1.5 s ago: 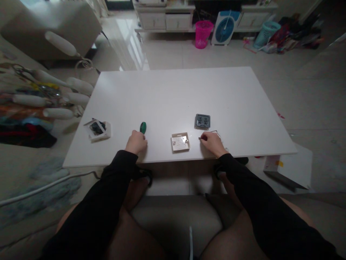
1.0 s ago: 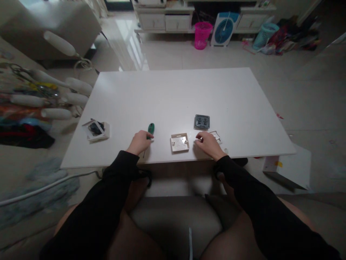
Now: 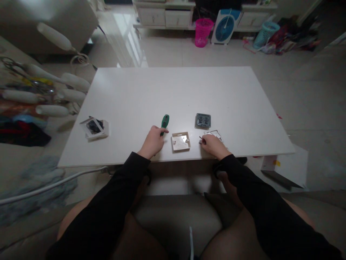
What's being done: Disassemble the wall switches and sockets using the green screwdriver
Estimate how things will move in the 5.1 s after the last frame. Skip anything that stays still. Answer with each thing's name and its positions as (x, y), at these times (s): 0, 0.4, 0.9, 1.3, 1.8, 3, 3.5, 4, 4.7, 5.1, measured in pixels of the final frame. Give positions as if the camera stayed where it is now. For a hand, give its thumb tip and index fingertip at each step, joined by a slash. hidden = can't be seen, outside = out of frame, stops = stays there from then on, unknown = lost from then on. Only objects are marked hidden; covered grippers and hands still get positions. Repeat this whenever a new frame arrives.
white socket cover plates: (213, 134) (213, 134) (209, 135) (211, 135) (212, 136) (211, 136) (194, 134) stops
left hand: (161, 136)/(168, 133) (161, 138)/(168, 133) (161, 136)/(168, 132) (161, 136)/(168, 132) (161, 136)/(168, 132) (161, 136)/(169, 132) (161, 136)/(169, 132) (162, 136)/(169, 131) (170, 136)/(173, 133) (170, 136)/(173, 133)
right hand: (204, 143)/(203, 144) (204, 143)/(202, 144) (209, 136)/(209, 136) (212, 138)/(215, 132) (216, 136)/(217, 133) (215, 135)/(214, 135) (196, 135)/(197, 132) (202, 133)/(201, 129) (205, 136)/(205, 130) (201, 137)/(201, 129)

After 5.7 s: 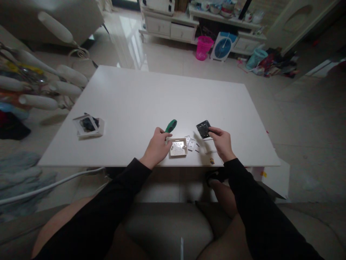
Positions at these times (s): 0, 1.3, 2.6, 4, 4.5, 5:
green screwdriver: (168, 131) (176, 132) hidden (176, 124) (173, 123) (175, 121)
dark socket module: (204, 129) (184, 139) (179, 140) (190, 128) (183, 133) (185, 131)
left hand: (170, 140)/(173, 136) (179, 132)/(183, 133) unknown
right hand: (208, 133)/(207, 129) (189, 136)/(193, 122) (183, 136)/(186, 133) (192, 132)/(200, 130) (189, 131)/(189, 131) (190, 132)/(190, 132)

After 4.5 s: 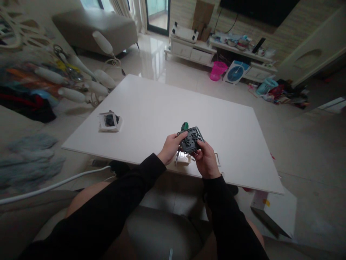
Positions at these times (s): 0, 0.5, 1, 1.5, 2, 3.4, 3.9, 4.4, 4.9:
green screwdriver: (183, 131) (185, 130) (184, 130) (185, 130) (184, 132) (173, 130) stops
dark socket module: (191, 141) (192, 139) (192, 139) (193, 140) (191, 140) (184, 154) stops
left hand: (189, 131)/(188, 138) (194, 143)/(191, 138) (193, 142)/(190, 138) (193, 143)/(190, 137) (192, 143)/(190, 140) (174, 135)/(179, 132) stops
right hand: (197, 140)/(196, 141) (198, 141)/(197, 142) (196, 140)/(196, 142) (197, 141)/(197, 141) (198, 142)/(199, 143) (188, 157)/(191, 155) (190, 155)/(191, 155) (182, 162)/(185, 148) (179, 163)/(182, 146)

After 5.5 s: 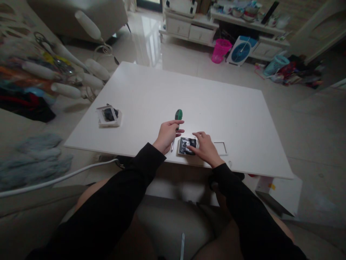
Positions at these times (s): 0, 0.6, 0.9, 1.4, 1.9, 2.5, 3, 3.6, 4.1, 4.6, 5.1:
green screwdriver: (177, 122) (175, 123) (176, 122) (178, 120) (179, 120) (181, 120) (182, 120) (188, 121) (192, 123) (193, 125) (194, 126)
small metal screw: hidden (207, 146) (206, 143) (199, 147) (200, 147) (200, 148) (198, 148) (194, 150) (193, 150) hidden hidden
left hand: (179, 127)/(184, 123) (179, 129)/(174, 122) (178, 115)/(179, 120) (181, 114)/(182, 116) (182, 115)/(181, 116) (184, 116)/(183, 116) (186, 116)/(184, 116) (194, 120)/(192, 117) (198, 124)/(196, 119) (200, 127)/(198, 120) (200, 129)/(197, 123)
right hand: (189, 146)/(192, 135) (208, 146)/(207, 148) (205, 144)/(204, 145) (199, 148)/(197, 148) (199, 147)/(198, 148) (198, 148)/(198, 148) (196, 150)/(197, 149) (193, 152)/(194, 153) (191, 153)/(192, 153) (195, 155)/(194, 149) (191, 156)/(193, 141)

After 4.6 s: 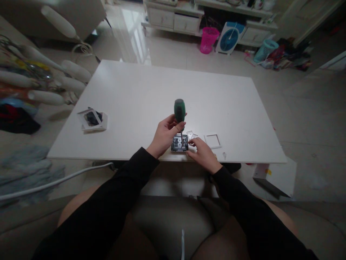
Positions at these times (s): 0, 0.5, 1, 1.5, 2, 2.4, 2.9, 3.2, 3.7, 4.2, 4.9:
green screwdriver: (181, 121) (181, 121) (180, 121) (183, 123) (185, 124) (186, 126) (185, 126) (185, 125) (185, 126) (187, 127) (188, 128)
left hand: (187, 122)/(185, 115) (188, 124)/(185, 118) (188, 123)/(184, 117) (189, 127)/(187, 121) (188, 130)/(188, 124) (189, 131)/(188, 126) (188, 131)/(189, 126) (188, 131)/(188, 126) (188, 131)/(189, 126) (189, 132)/(190, 128) (187, 134)/(191, 131)
right hand: (188, 151)/(187, 145) (185, 153)/(185, 137) (182, 154)/(183, 136) (178, 154)/(181, 137) stops

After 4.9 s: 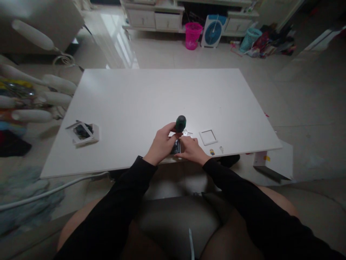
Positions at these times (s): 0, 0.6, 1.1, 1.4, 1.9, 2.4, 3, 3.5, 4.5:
green screwdriver: (180, 128) (176, 129) (176, 130) (176, 130) (174, 131) (174, 131) (174, 133) (173, 133) (177, 132)
left hand: (180, 134)/(183, 130) (179, 136)/(179, 127) (181, 134)/(178, 128) (180, 134)/(177, 128) (178, 137)/(178, 122) (178, 136)/(177, 118) (180, 136)/(177, 128) (180, 136)/(178, 123) (181, 136)/(177, 121)

